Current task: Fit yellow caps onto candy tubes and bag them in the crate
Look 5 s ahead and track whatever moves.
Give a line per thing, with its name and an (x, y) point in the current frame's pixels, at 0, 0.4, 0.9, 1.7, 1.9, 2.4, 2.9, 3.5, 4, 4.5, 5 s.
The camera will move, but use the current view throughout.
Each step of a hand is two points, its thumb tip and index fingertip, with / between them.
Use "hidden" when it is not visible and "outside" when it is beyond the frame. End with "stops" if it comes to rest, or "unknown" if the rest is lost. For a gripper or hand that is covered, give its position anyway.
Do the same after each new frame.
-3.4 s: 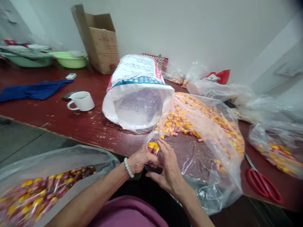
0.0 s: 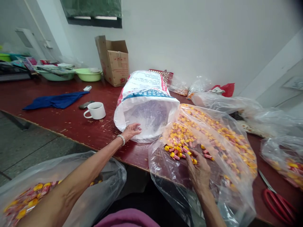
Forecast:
bunch of clear candy tubes: hidden (148, 146) (150, 157) (145, 129) (144, 131) (153, 153) (160, 161) (159, 162) (159, 162) (151, 146) (136, 119)
yellow cap with pink candy: hidden hidden hidden hidden hidden (175, 150) (166, 157) (164, 160) (164, 159) (155, 144) (149, 138)
left hand: (142, 132)/(142, 126) (153, 151)/(156, 145) (155, 151)/(156, 162) (143, 128)/(148, 131) (143, 130)/(147, 133) (159, 160)/(163, 153) (167, 164)/(166, 168) (166, 165)/(167, 169) (166, 167)/(168, 174) (160, 153)/(160, 149) (139, 124)/(137, 122)
right hand: (187, 154)/(189, 151) (168, 153)/(167, 146) (176, 155)/(175, 147) (190, 159)/(190, 155) (195, 162)/(193, 157) (180, 151)/(177, 148) (155, 175)/(166, 154) (157, 174)/(162, 154) (154, 180)/(161, 152) (165, 167)/(175, 144) (191, 156)/(190, 151)

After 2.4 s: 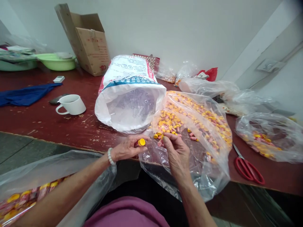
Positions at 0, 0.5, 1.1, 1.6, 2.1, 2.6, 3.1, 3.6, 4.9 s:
bunch of clear candy tubes: (140, 143) (147, 150) (147, 151) (146, 151) (138, 136) (122, 111) (128, 124) (147, 153) (113, 160)
yellow cap with pink candy: (161, 137) (154, 145) (151, 148) (151, 147) (142, 134) (136, 128) (131, 123) (151, 151) (114, 156)
yellow cap with pink candy: hidden hidden hidden hidden hidden hidden (180, 140) (162, 144) (122, 158)
left hand: (147, 149)/(151, 141) (154, 152)/(153, 156) (154, 153)/(155, 157) (153, 155)/(155, 162) (148, 142)/(147, 139) (126, 115)/(123, 114) (136, 129)/(135, 126) (158, 161)/(156, 159) (122, 165)/(124, 153)
right hand: (166, 138)/(164, 135) (144, 164)/(153, 142) (146, 162)/(149, 142) (142, 169)/(148, 141) (153, 154)/(162, 132) (179, 140)/(178, 136) (180, 142)/(180, 134) (160, 147)/(162, 144) (128, 174)/(136, 150)

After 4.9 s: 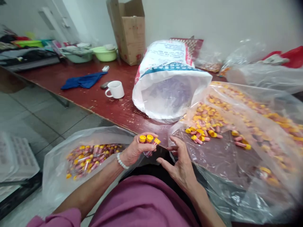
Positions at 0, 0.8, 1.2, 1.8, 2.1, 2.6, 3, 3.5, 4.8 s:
clear plastic bag of capped candy tubes: (85, 164) (87, 153) (60, 146) (70, 151) (97, 145) stops
left hand: (157, 148)/(158, 138) (84, 144)/(80, 136) (73, 142)/(79, 138) (88, 168)/(96, 155) (74, 135)/(79, 133) (164, 102)/(169, 102) (162, 102)/(165, 102) (169, 101)/(174, 102) (217, 141)/(217, 136)
right hand: (160, 158)/(171, 139) (115, 144)/(117, 151) (71, 132)/(76, 140) (97, 148)/(102, 142) (132, 153)/(135, 143) (232, 145)/(237, 139) (219, 138)/(215, 134) (213, 141)/(212, 138) (238, 157)/(246, 152)

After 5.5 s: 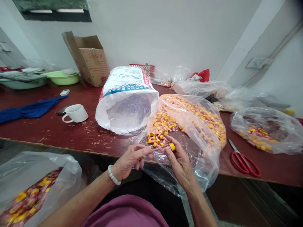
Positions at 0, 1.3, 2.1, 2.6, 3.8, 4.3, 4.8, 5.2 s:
bunch of clear candy tubes: (148, 154) (147, 160) (135, 160) (130, 160) hidden hidden hidden hidden
yellow cap with pink candy: (169, 147) hidden (132, 158) (129, 158) hidden hidden hidden hidden
left hand: (154, 148)/(156, 155) (154, 170)/(155, 159) (139, 148)/(147, 153) (132, 146)/(139, 154) unknown
right hand: (164, 150)/(162, 138) (148, 157)/(144, 153) (163, 140)/(165, 135) (128, 178)/(133, 144) (149, 145)/(152, 137) (161, 140)/(162, 134) stops

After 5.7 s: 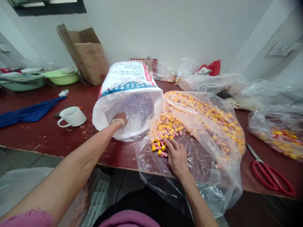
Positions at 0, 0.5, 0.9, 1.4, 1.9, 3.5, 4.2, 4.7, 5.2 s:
bunch of clear candy tubes: hidden (145, 162) (151, 170) (138, 159) (144, 161) (135, 112) (140, 118) (140, 141) (141, 158)
yellow cap with pink candy: hidden (174, 145) (156, 165) (140, 155) (145, 158) hidden hidden hidden hidden
yellow cap with pink candy: hidden hidden hidden hidden hidden hidden hidden (159, 140) (150, 157)
left hand: (129, 117)/(127, 115) (155, 164)/(158, 155) (163, 179)/(161, 176) (147, 164)/(147, 158) (149, 167)/(150, 161) (139, 114)/(138, 114) (138, 121)/(141, 119) (149, 148)/(147, 143) (150, 164)/(152, 158)
right hand: (169, 148)/(165, 140) (174, 150)/(174, 143) (159, 172)/(158, 160) (165, 151)/(161, 149) (171, 146)/(170, 140) (168, 149)/(167, 146) (171, 147)/(171, 144) (161, 142)/(163, 136) (146, 169)/(150, 153)

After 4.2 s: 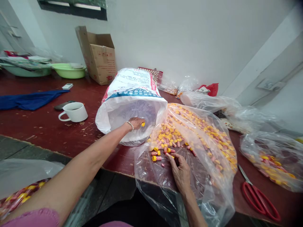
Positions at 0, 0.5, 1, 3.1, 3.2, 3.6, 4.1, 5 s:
bunch of clear candy tubes: (143, 124) (145, 148) (146, 164) hidden hidden hidden hidden hidden
yellow cap with pink candy: hidden (164, 149) (155, 164) hidden hidden hidden hidden hidden
left hand: (140, 127)/(144, 125) (152, 156)/(151, 151) (155, 172)/(156, 166) unknown
right hand: (171, 158)/(171, 155) (166, 151)/(168, 146) (150, 177)/(154, 161) (155, 160)/(152, 156) (155, 159)/(153, 156) (158, 159)/(156, 155) (159, 159)/(156, 154) (162, 168)/(163, 167)

